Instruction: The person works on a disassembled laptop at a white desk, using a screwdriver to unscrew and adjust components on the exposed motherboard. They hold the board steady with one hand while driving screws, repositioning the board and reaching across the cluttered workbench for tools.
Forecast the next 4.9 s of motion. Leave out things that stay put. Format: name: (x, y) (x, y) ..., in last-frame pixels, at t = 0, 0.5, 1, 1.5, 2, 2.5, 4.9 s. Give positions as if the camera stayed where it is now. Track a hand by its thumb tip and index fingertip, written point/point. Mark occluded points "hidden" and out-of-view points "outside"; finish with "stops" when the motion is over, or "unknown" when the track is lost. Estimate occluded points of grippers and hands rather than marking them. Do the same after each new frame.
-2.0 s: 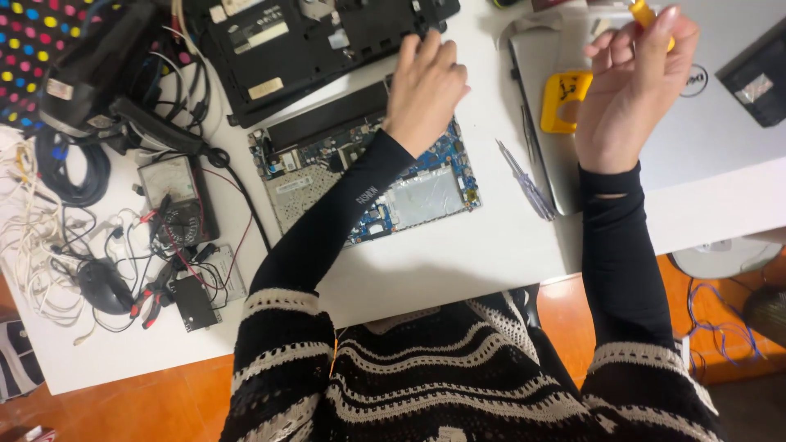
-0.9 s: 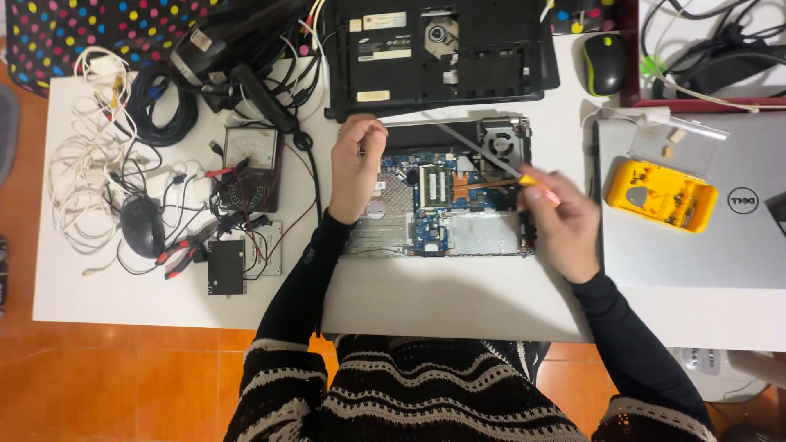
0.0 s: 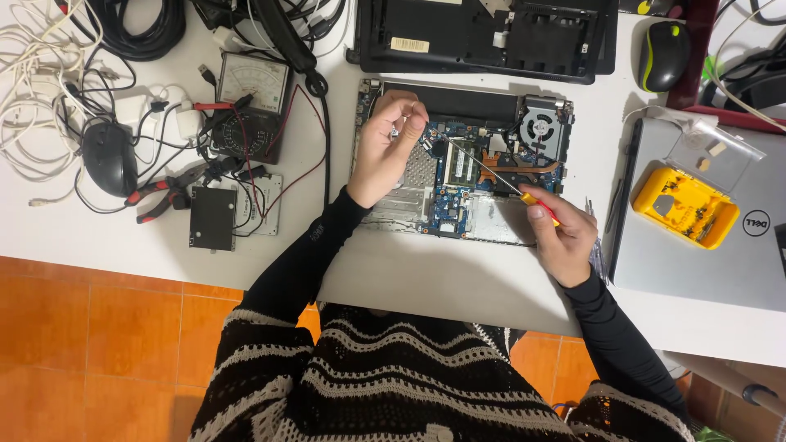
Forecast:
long screwdriver with yellow and red handle: (518, 193) (521, 195) (525, 201) (531, 207) (575, 180) (536, 96) hidden
left hand: (426, 117)/(426, 121) (427, 122)/(426, 124) (434, 126)/(425, 127) (442, 130)/(432, 128) (458, 136)/(447, 134) (450, 129)/(447, 131) (468, 188)/(465, 127)
right hand: (531, 206)/(530, 188) (532, 208)/(530, 190) (530, 215)/(533, 195) (537, 229)/(555, 223) (587, 197)/(596, 178) (556, 94)/(566, 71) unknown

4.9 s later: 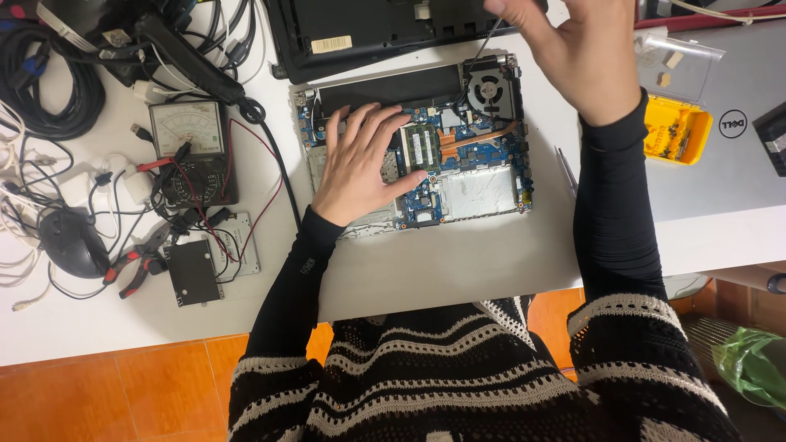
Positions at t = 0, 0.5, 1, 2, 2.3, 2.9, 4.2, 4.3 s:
left hand: (424, 177)/(402, 118) (423, 178)/(400, 115) (424, 179)/(401, 115) (422, 180)/(386, 106) (423, 180)/(386, 106) (422, 180)/(385, 111) stops

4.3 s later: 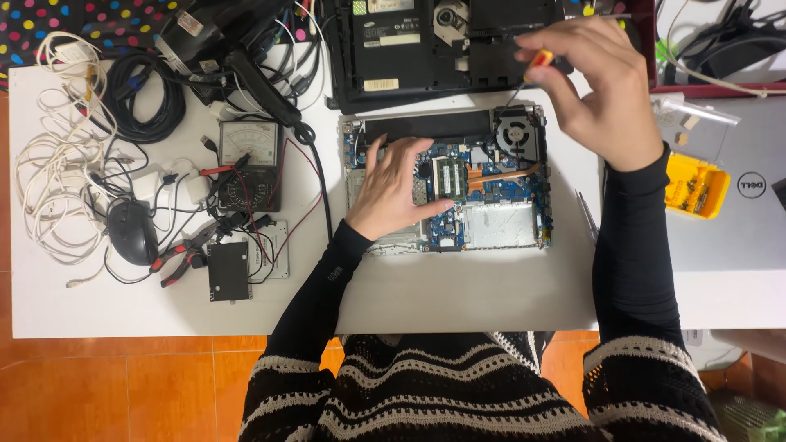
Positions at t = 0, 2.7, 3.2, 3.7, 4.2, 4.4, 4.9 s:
long screwdriver with yellow and red handle: (524, 81) hidden (512, 103) (449, 111) (442, 107) (440, 106) (424, 107)
left hand: (450, 206)/(425, 141) (436, 158)/(424, 135) (386, 152)/(380, 147) (384, 158)/(378, 151) stops

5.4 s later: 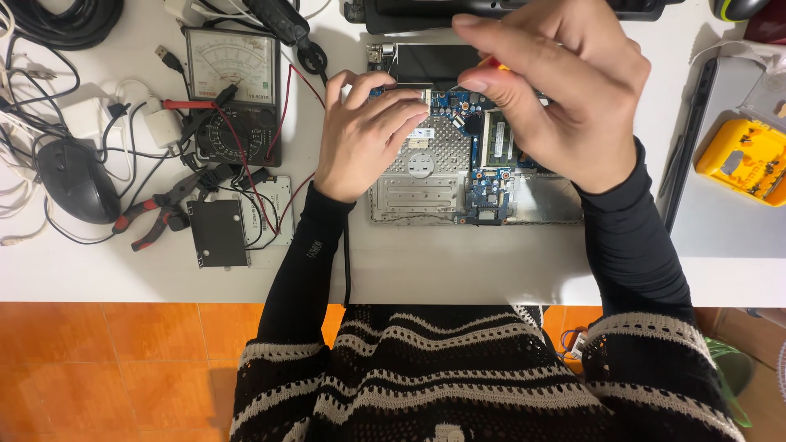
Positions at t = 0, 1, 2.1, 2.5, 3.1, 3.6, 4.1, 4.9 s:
long screwdriver with yellow and red handle: (489, 66) (487, 84) (444, 78) (450, 92) (479, 127) (479, 145) (430, 186) (550, 87)
left hand: (424, 116)/(419, 107) (428, 120)/(422, 116) outside outside (430, 344)/(442, 326) (436, 132)/(428, 131) (444, 160)/(446, 142) (441, 122)/(435, 121)
right hand: (460, 80)/(477, 28) (485, 91)/(484, 47) (597, 58)/(557, 48) (595, 78)/(554, 66) (565, 129)/(573, 98) (533, 137)/(537, 125) (434, 186)/(418, 160) (578, 91)/(595, 64)

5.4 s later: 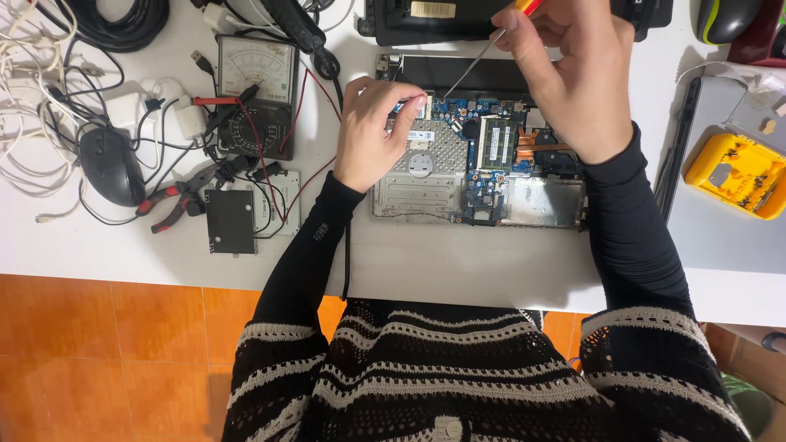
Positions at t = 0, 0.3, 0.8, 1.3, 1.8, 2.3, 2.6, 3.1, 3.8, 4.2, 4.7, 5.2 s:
long screwdriver with yellow and red handle: (505, 28) (506, 28) (511, 25) (508, 29) (492, 50) (484, 64) (487, 70) (483, 71) (494, 46) (504, 38) (547, 15) (592, 15)
right hand: (521, 28)/(530, 10) (513, 24)/(533, 2) (517, 21)/outside (517, 23)/outside (482, 57)/(504, 18) (469, 80)/(473, 42) (461, 103)/(470, 51) (480, 71)/(483, 24) (510, 47)/(515, 9) (520, 33)/(526, 16) (668, 35)/(663, 45) outside/(690, 22)

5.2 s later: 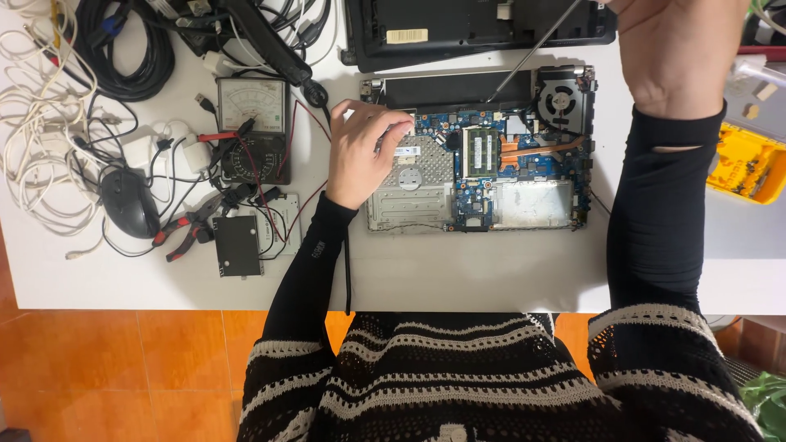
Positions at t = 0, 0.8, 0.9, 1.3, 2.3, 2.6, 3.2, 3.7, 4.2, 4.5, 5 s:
long screwdriver with yellow and red handle: (565, 15) (746, 43) (728, 64) (683, 84) (669, 88) (659, 77) (627, 10) (600, 10) (599, 8) outside outside
left hand: (407, 123)/(405, 122) (408, 108)/(406, 106) (409, 107)/(406, 105) (410, 103)/(407, 101) (413, 109)/(411, 102) (414, 105)/(411, 99) (415, 100)/(412, 98) (413, 105)/(409, 105) (415, 111)/(410, 110) (408, 109)/(405, 108) (405, 106)/(403, 104)
right hand: outside/(661, 10) outside/(770, 37) (781, 54)/outside (728, 78)/(771, 65) (712, 84)/(718, 81) (687, 71)/(710, 62) (628, 20)/outside (615, 29)/(643, 2) (602, 15)/outside outside (582, 1)/outside

